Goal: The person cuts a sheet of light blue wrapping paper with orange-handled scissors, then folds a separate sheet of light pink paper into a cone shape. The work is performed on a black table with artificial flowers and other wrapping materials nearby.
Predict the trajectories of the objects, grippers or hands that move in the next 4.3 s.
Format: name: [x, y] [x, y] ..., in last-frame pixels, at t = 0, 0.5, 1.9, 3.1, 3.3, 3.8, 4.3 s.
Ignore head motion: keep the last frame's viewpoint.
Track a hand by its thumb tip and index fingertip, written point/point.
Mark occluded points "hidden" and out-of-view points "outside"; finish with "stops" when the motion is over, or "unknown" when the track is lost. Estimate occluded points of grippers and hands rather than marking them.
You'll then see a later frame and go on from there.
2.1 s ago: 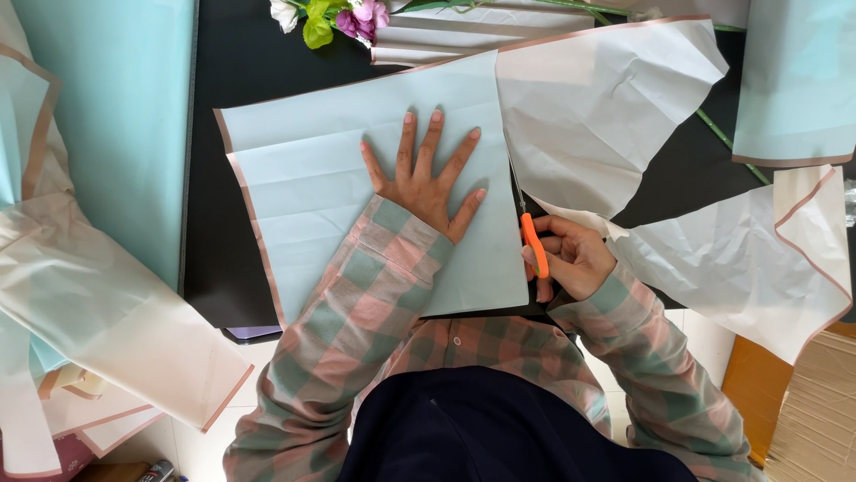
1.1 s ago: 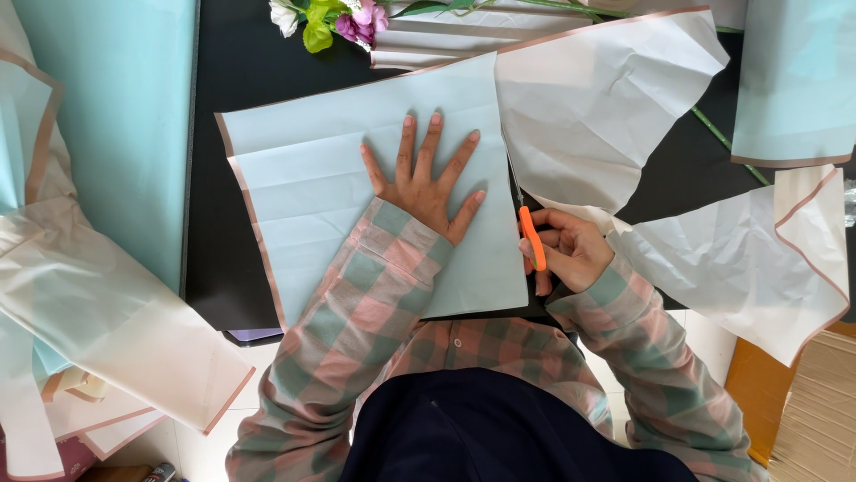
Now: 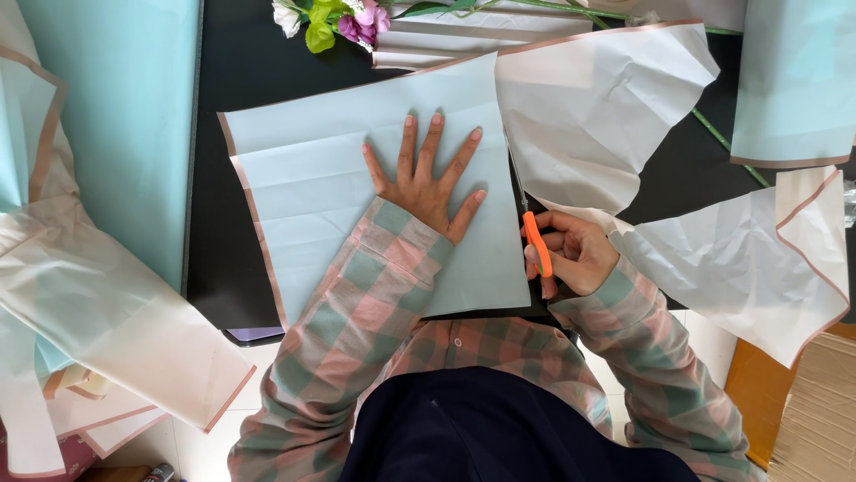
left hand: [482, 189]/[480, 133] [481, 189]/[479, 133] [481, 186]/[478, 131] [488, 191]/[479, 132] [489, 183]/[481, 127] [498, 179]/[488, 122] [499, 177]/[488, 118]
right hand: [531, 252]/[522, 233] [530, 249]/[520, 232] [527, 241]/[516, 223] [527, 236]/[517, 219] stops

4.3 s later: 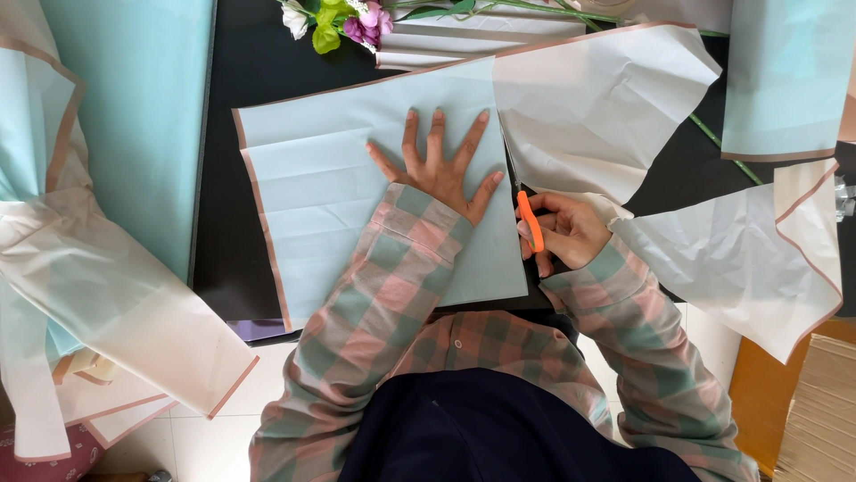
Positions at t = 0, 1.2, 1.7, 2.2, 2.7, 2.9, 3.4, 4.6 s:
orange-handled scissors: [524, 202] [522, 196] [521, 193] [521, 188] [517, 183] [517, 182] [513, 179] [511, 167]
right hand: [522, 225]/[515, 212] [521, 219]/[512, 203] [520, 215]/[511, 200] [519, 210]/[510, 195] [517, 208]/[508, 192] [515, 204]/[506, 189] [512, 204]/[503, 188] [510, 192]/[503, 178]

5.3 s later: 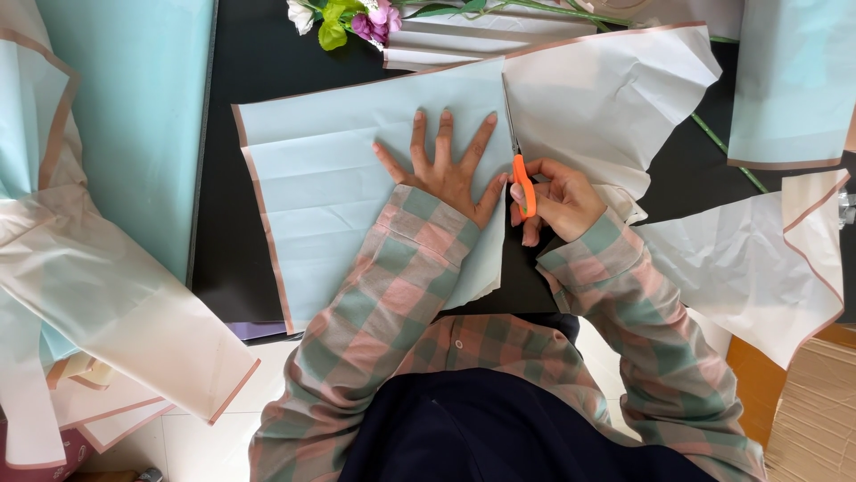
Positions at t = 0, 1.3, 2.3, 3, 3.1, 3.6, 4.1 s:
orange-handled scissors: [519, 165] [515, 164] [514, 155] [513, 146] [512, 143] [514, 134] [538, 118]
right hand: [513, 193]/[509, 175] [515, 195]/[509, 176] [511, 188]/[508, 170] [512, 179]/[509, 159] [511, 176]/[508, 155] [511, 164]/[507, 146] [531, 160]/[526, 138]

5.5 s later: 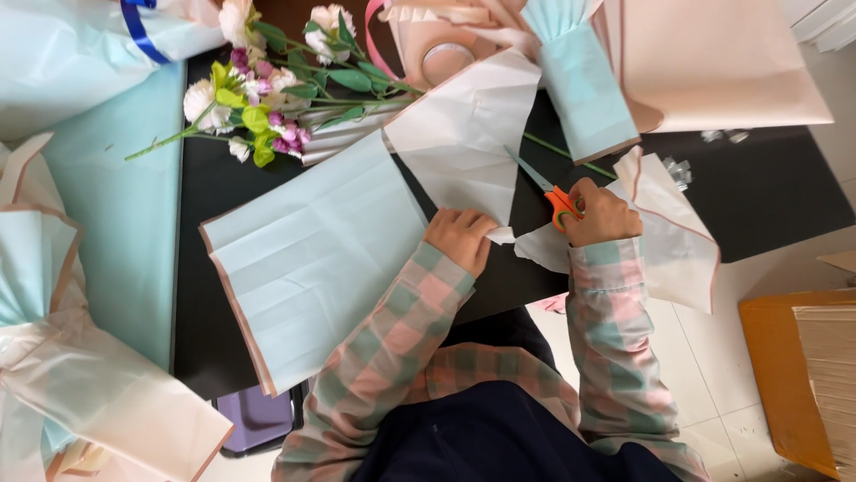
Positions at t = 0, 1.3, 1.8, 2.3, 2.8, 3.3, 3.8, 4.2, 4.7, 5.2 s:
orange-handled scissors: [552, 195] [610, 170] stops
light pink paper piece: [468, 138] [486, 136] [511, 138] [568, 158] [604, 131] [575, 129] [554, 74] [523, 45] outside outside
light pink paper piece: [659, 241] [651, 223] [664, 220] [610, 187] [618, 187] [629, 208] [556, 173] [523, 113] [501, 73] [622, 32]
left hand: [483, 234]/[490, 232] [497, 217]/[506, 218] [503, 198]/[516, 196] [535, 162]/[554, 152] [554, 119]/[580, 106] [514, 79]/[539, 62] [539, 58]/[565, 23] [533, 73]/[531, 38] [468, 34]/[460, 60] [343, 16]/outside
right hand: [568, 220]/[576, 204] [548, 231]/[549, 226] [607, 222]/[608, 222] [647, 175]/[646, 176] [677, 145]/[680, 146] [687, 180]/[678, 185] [620, 80]/[626, 84] outside/[557, 1] [522, 44]/[527, 29] outside

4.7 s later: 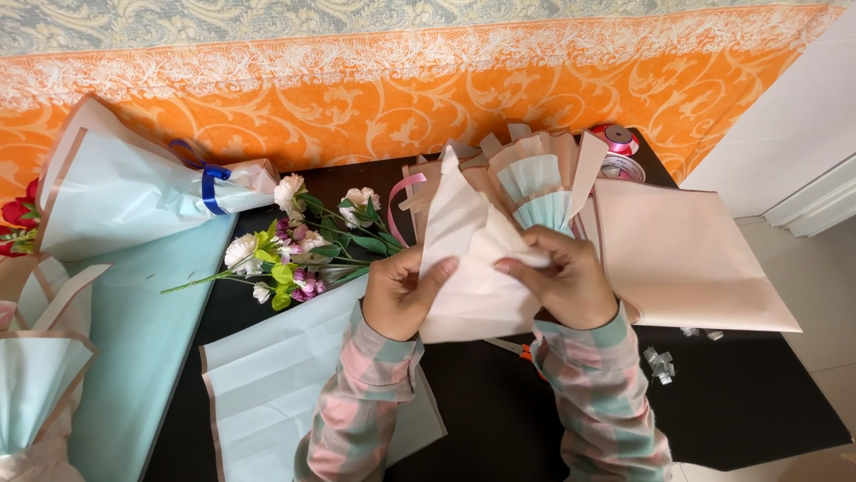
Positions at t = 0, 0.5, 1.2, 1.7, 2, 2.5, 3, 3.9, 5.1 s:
light pink paper piece: [461, 241] [401, 220] [388, 303] [332, 260] [334, 248] [423, 330] [434, 294] [447, 272] [464, 306]
light pink paper piece: [488, 278] [591, 249] [603, 214] [418, 267] [411, 295] [443, 263] [450, 252] [509, 268] [474, 299]
left hand: [460, 262]/[453, 277] [368, 236]/[382, 212] [319, 271]/[347, 270] [375, 243]/[386, 245] [390, 246]/[400, 237] [414, 235]/[422, 208] [388, 248]/[459, 219] [431, 248]/[444, 237] [463, 254]/[460, 274]
right hand: [505, 264]/[509, 255] [691, 210]/[708, 217] [664, 232]/[694, 227] [439, 317]/[436, 316] [442, 412]/[397, 314] [447, 301]/[439, 278] [437, 282]/[440, 245] [564, 220]/[572, 210] [481, 262]/[497, 262]

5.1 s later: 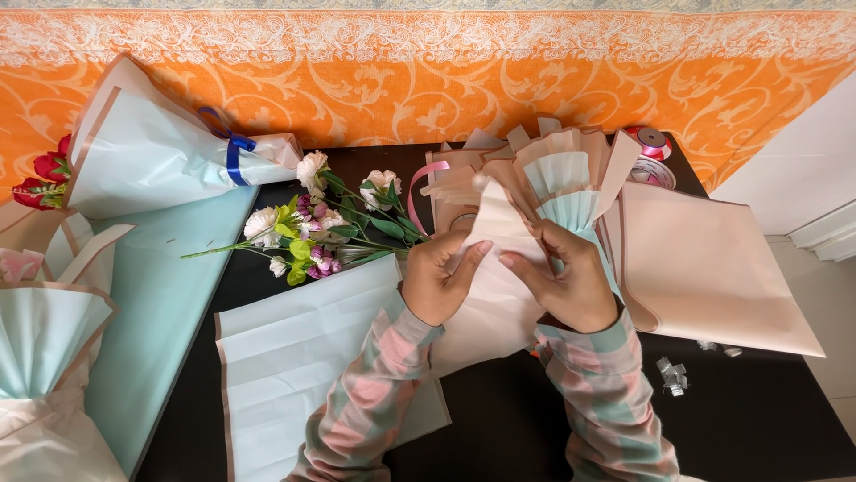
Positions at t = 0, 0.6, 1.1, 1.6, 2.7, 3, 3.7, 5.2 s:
light pink paper piece: [484, 295] [533, 286] [486, 225] [465, 239] [468, 232] [480, 238] [495, 212] [468, 237]
light pink paper piece: [495, 288] [546, 273] [490, 219] [469, 232] [474, 230] [485, 234] [499, 210] [472, 234]
left hand: [488, 242]/[483, 261] [486, 268]/[491, 271] [417, 220]/[432, 222] [427, 234]/[425, 249] [430, 243]/[427, 199] [420, 243]/[424, 224] [371, 207]/[336, 181] [400, 216]/[387, 244]
right hand: [506, 252]/[522, 252] [635, 202]/[631, 210] [573, 237]/[578, 235] [553, 230]/[564, 221] [571, 209]/[569, 215] [602, 202]/[599, 210] [594, 194]/[586, 215] [575, 227]/[601, 229]

